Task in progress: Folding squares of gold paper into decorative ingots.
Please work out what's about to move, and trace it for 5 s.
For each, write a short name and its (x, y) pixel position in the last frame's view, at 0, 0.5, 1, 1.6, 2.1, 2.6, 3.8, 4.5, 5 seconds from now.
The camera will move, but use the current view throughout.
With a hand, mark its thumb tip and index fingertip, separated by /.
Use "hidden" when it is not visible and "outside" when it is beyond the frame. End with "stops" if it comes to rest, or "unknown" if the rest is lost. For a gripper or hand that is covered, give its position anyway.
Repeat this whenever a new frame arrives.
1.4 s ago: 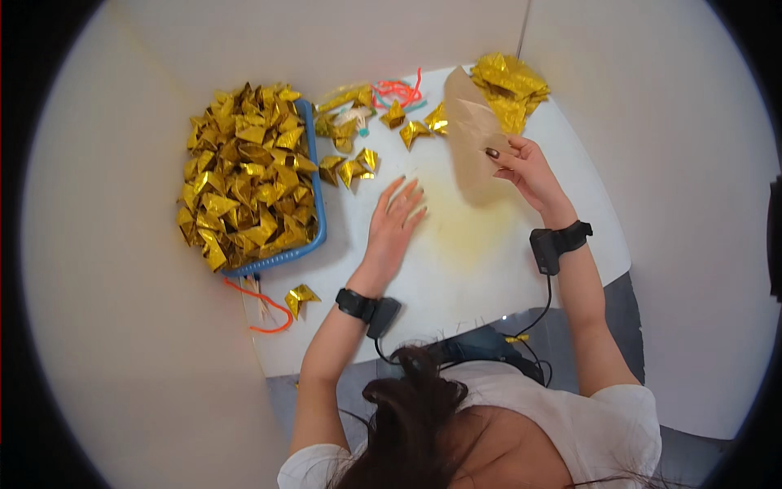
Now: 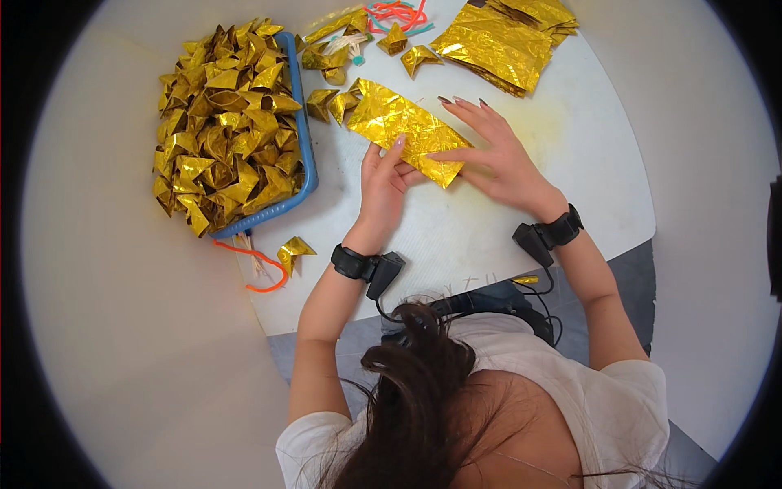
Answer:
gold foil paper square: (409, 132) (429, 148) (440, 153) (449, 153) (443, 144) (418, 146) (430, 152) (439, 155) (446, 166)
left hand: (392, 138)/(407, 126) (400, 145)/(412, 130) (420, 167)/(426, 146) (424, 173)/(439, 157) (426, 154)/(414, 119) (421, 155)/(408, 127) (420, 145)/(436, 144) (438, 167)/(434, 143) (419, 172)/(425, 161)
right hand: (462, 169)/(441, 160) (467, 159)/(458, 147) (477, 150)/(470, 146) (468, 154)/(466, 135) (470, 150)/(461, 134) (459, 170)/(447, 152) (474, 148)/(448, 133) (462, 155)/(455, 142) (482, 161)/(469, 157)

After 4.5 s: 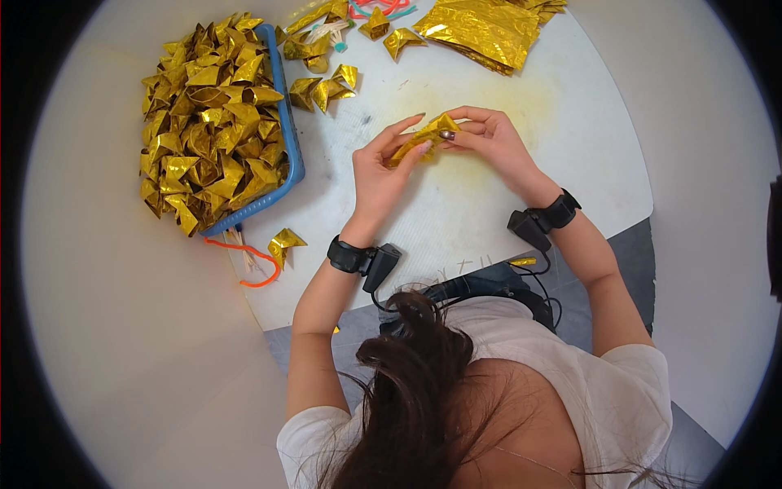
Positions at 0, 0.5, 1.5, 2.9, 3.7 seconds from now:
gold foil paper square: (426, 138) (433, 149) (432, 132) (441, 156) hidden
left hand: (425, 150)/(421, 126) (406, 156)/(412, 144) (420, 146)/(392, 120) (426, 143)/(450, 132) (408, 127)/(418, 107)
right hand: (450, 136)/(443, 124) (471, 142)/(458, 138) (453, 130)/(443, 121) (456, 150)/(448, 157) (378, 35)/outside

